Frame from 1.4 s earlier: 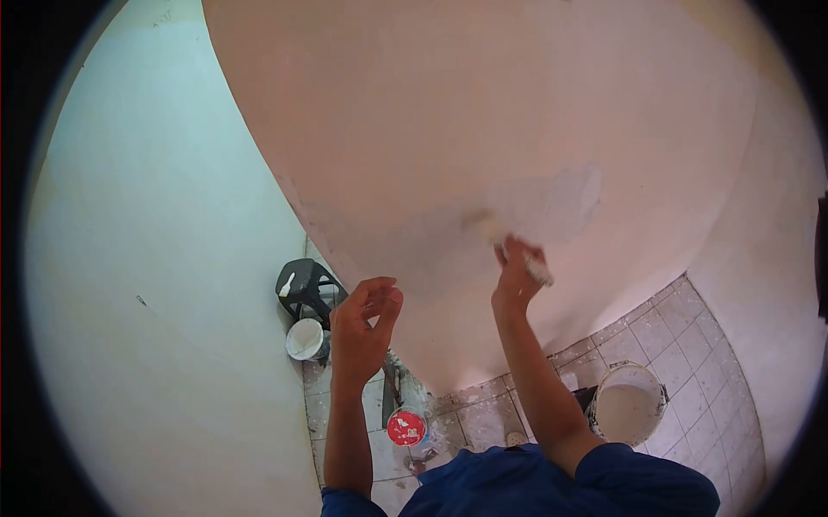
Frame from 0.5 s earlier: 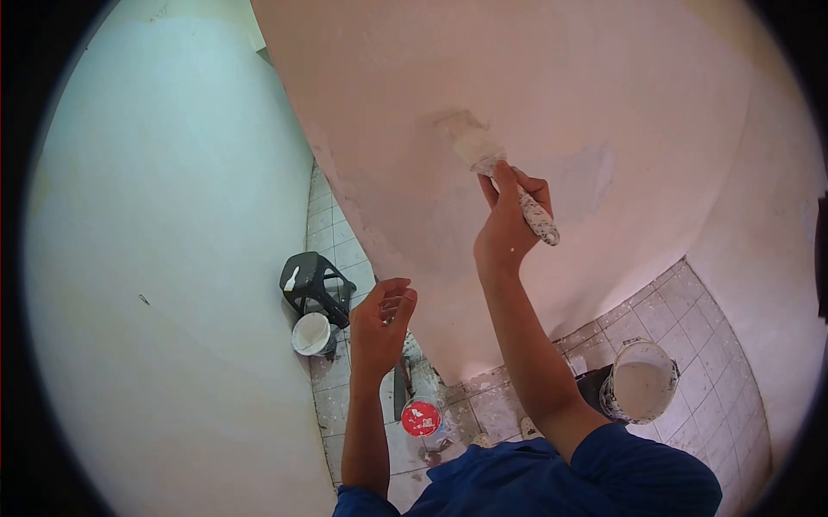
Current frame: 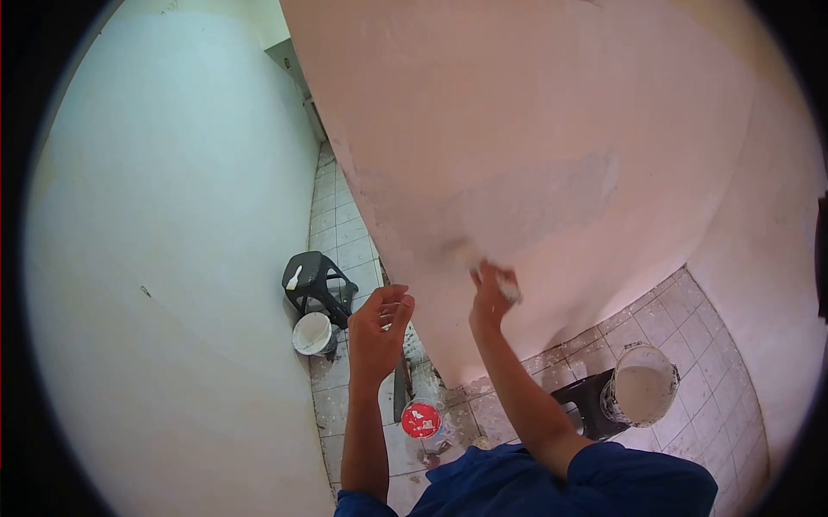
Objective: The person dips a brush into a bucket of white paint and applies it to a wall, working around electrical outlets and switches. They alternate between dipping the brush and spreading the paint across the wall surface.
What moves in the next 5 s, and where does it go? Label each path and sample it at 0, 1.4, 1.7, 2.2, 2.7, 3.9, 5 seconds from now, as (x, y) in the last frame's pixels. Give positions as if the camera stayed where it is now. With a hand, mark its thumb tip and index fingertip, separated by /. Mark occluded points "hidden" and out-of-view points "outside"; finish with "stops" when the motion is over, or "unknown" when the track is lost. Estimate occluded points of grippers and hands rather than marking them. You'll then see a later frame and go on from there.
paint-covered flat paintbrush: (484, 269) (467, 326) (552, 304) (675, 406) (643, 395) (590, 262) (383, 237)
left hand: (409, 298)/(404, 291) (380, 341)/(379, 336) (453, 342)/(453, 339) (623, 389)/(619, 379) (620, 418)/(619, 397) (495, 339)/(488, 331) (380, 317)/(377, 306)
right hand: (485, 263)/(490, 270) (464, 322)/(469, 327) (555, 304)/(561, 306) (674, 401)/(674, 404) (640, 396)/(641, 394) (596, 263)/(604, 260) (394, 255)/(390, 255)

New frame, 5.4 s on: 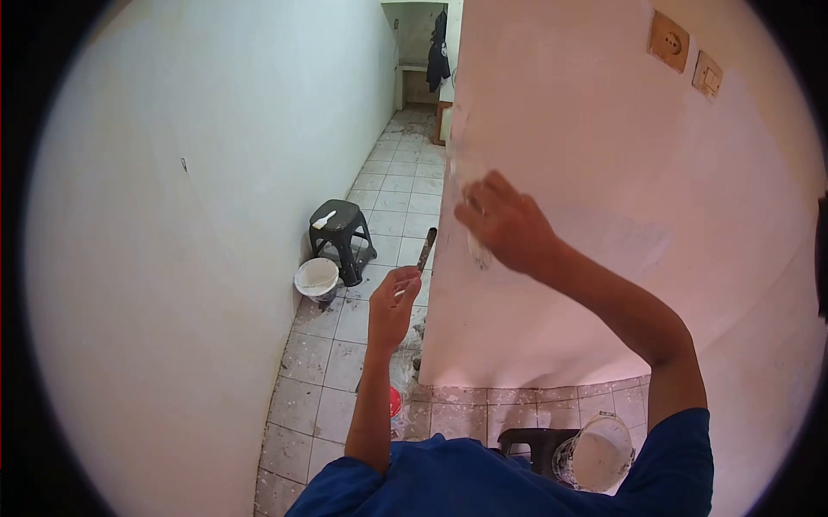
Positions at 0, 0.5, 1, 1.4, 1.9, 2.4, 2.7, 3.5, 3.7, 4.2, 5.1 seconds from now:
paint-covered flat paintbrush: (470, 213) (466, 199) (458, 187) (461, 245) (445, 301) (448, 326) (506, 245) (494, 281) (496, 309) (464, 281) (489, 327)
left hand: (418, 280)/(416, 270) (417, 285)/(414, 276) (421, 286)/(420, 277) (406, 290)/(405, 282) (411, 289)/(412, 281) (397, 302)/(397, 292) (407, 295)/(407, 287) (431, 294)/(432, 284) (424, 297)/(424, 289) (417, 287)/(417, 277) (426, 287)/(425, 280)
right hand: (470, 218)/(470, 216) (465, 216)/(464, 213) (457, 212)/(455, 207) (459, 268)/(458, 264) (442, 318)/(443, 316) (449, 335)/(446, 331) (499, 267)/(497, 262) (487, 301)/(487, 294) (492, 324)/(489, 319) (462, 297)/(462, 296) (488, 336)/(485, 332)

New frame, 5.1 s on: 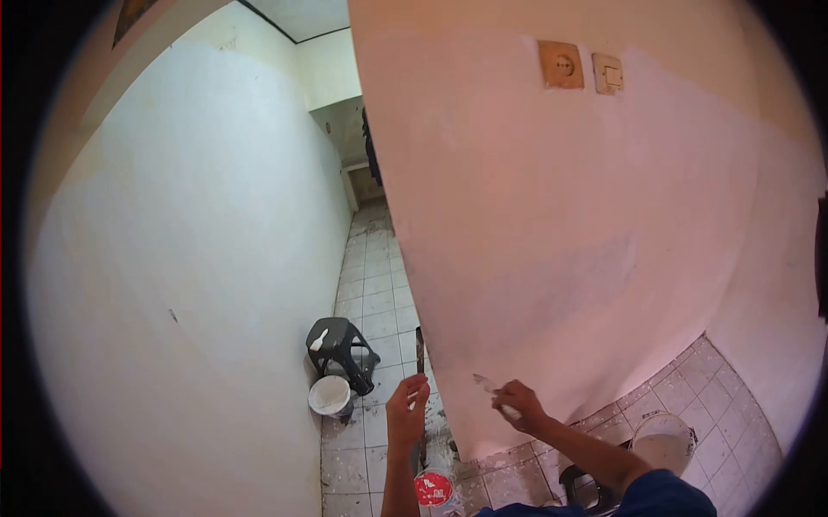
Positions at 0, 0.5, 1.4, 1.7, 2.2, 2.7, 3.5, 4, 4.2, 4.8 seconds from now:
paint-covered flat paintbrush: (497, 397) (662, 436) (660, 451) (655, 456) (712, 376) (684, 125) (644, 80) (641, 74) (649, 120) (651, 135)
left hand: (425, 386)/(423, 379) (587, 388)/(583, 379) (635, 473)/(635, 454) (635, 474)/(636, 454) (641, 347)/(635, 328) (592, 152)/(581, 106) (590, 130)/(572, 79) (596, 136)/(578, 84) (595, 141)/(577, 88) unknown
right hand: (499, 404)/(495, 403) (663, 428)/(668, 430) (657, 451)/(658, 450) (653, 455)/(655, 455) (718, 377)/(717, 375) (692, 125)/(693, 129) (639, 77)/(643, 78) (638, 77)/(643, 74) (645, 117)/(649, 116) (646, 132)/(653, 130)

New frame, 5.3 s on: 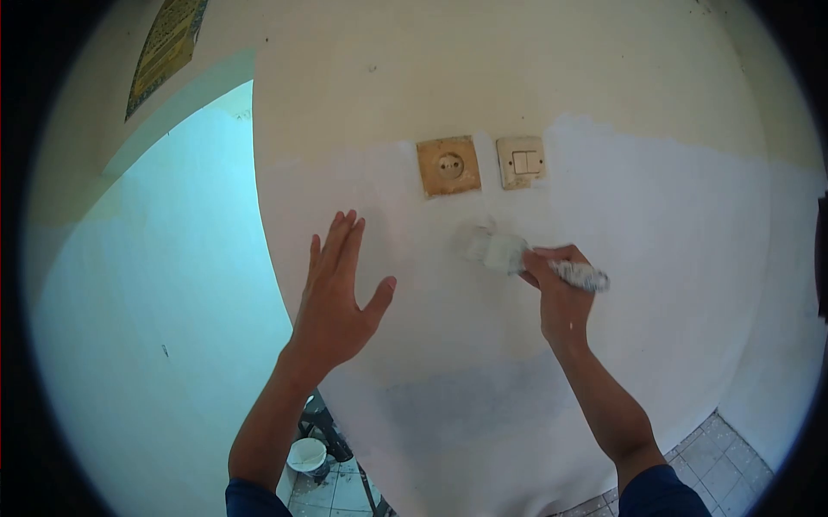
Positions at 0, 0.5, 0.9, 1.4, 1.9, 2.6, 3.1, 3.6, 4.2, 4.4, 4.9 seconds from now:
paint-covered flat paintbrush: (530, 261) (520, 224) (477, 233) (511, 234) (415, 204) (395, 186) (402, 216) (473, 324) (460, 321) (464, 323) (502, 275)
right hand: (527, 253)/(537, 256) (525, 216)/(534, 219) (482, 222)/(494, 225) (520, 226)/(530, 229) (408, 209)/(412, 198) (394, 200)/(387, 182) (394, 226)/(392, 212) (465, 334)/(465, 334) (459, 345)/(453, 332) (468, 344)/(461, 338) (503, 299)/(497, 290)

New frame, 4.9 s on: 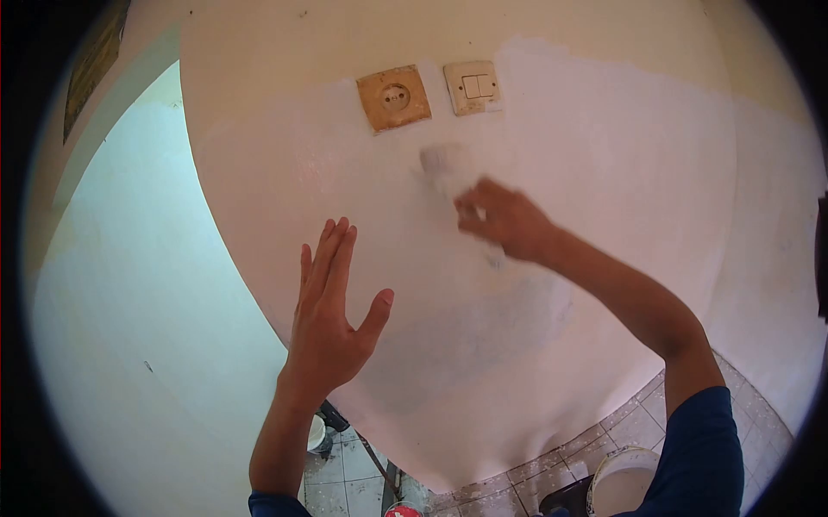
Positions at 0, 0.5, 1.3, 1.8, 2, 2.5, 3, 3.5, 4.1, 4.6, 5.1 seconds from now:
paint-covered flat paintbrush: (466, 204) (509, 217) (506, 258) (498, 212) (529, 283) (547, 340) (658, 457) (652, 497) (624, 489) (664, 469) (637, 217)
left hand: (381, 292)/(351, 227) (400, 299)/(371, 231) (418, 326)/(398, 269) (416, 316)/(395, 255) (396, 314)/(376, 257) (416, 341)/(408, 300) (491, 463)/(493, 449) (587, 490)/(581, 483) (601, 499)/(593, 487) (585, 462)/(577, 456) (483, 356)/(481, 333)
right hand: (471, 230)/(463, 220) (513, 228)/(507, 226) (518, 282)/(502, 280) (511, 232)/(506, 235) (539, 293)/(534, 296) (554, 357)/(547, 353) (666, 459)/(668, 457) (647, 495)/(649, 493) (621, 490)/(623, 489) (671, 469)/(672, 468) (635, 228)/(641, 225)

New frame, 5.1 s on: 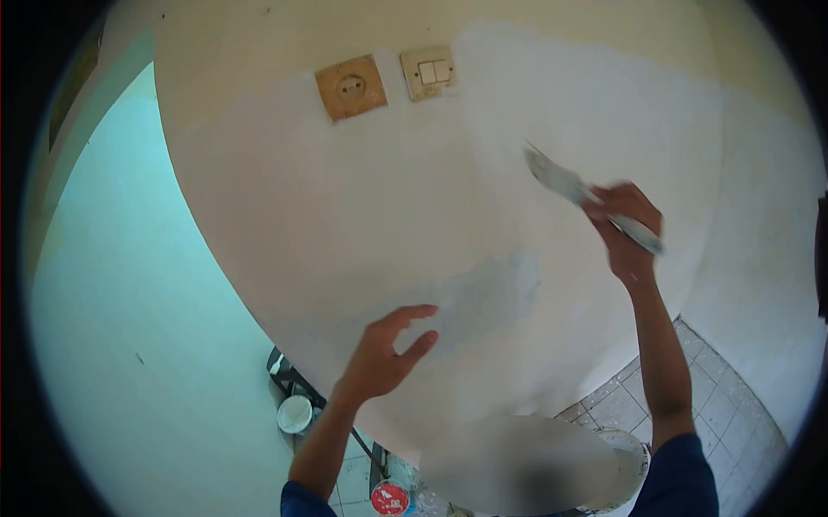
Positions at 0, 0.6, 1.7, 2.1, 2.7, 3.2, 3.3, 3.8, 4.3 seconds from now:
paint-covered flat paintbrush: (590, 200) (490, 135) (486, 151) (511, 205) (515, 162) (462, 155) (447, 149) (475, 228) (511, 213)
left hand: (433, 335)/(432, 312) (414, 266)/(408, 238) (397, 266)/(391, 238) unknown
right hand: (588, 211)/(594, 209) (506, 156)/(494, 154) (491, 163)/(485, 159) (519, 221)/(509, 220) (520, 180)/(512, 174) (476, 167)/(461, 164) (465, 169)/(449, 166) (487, 247)/(475, 246) (517, 236)/(508, 231)

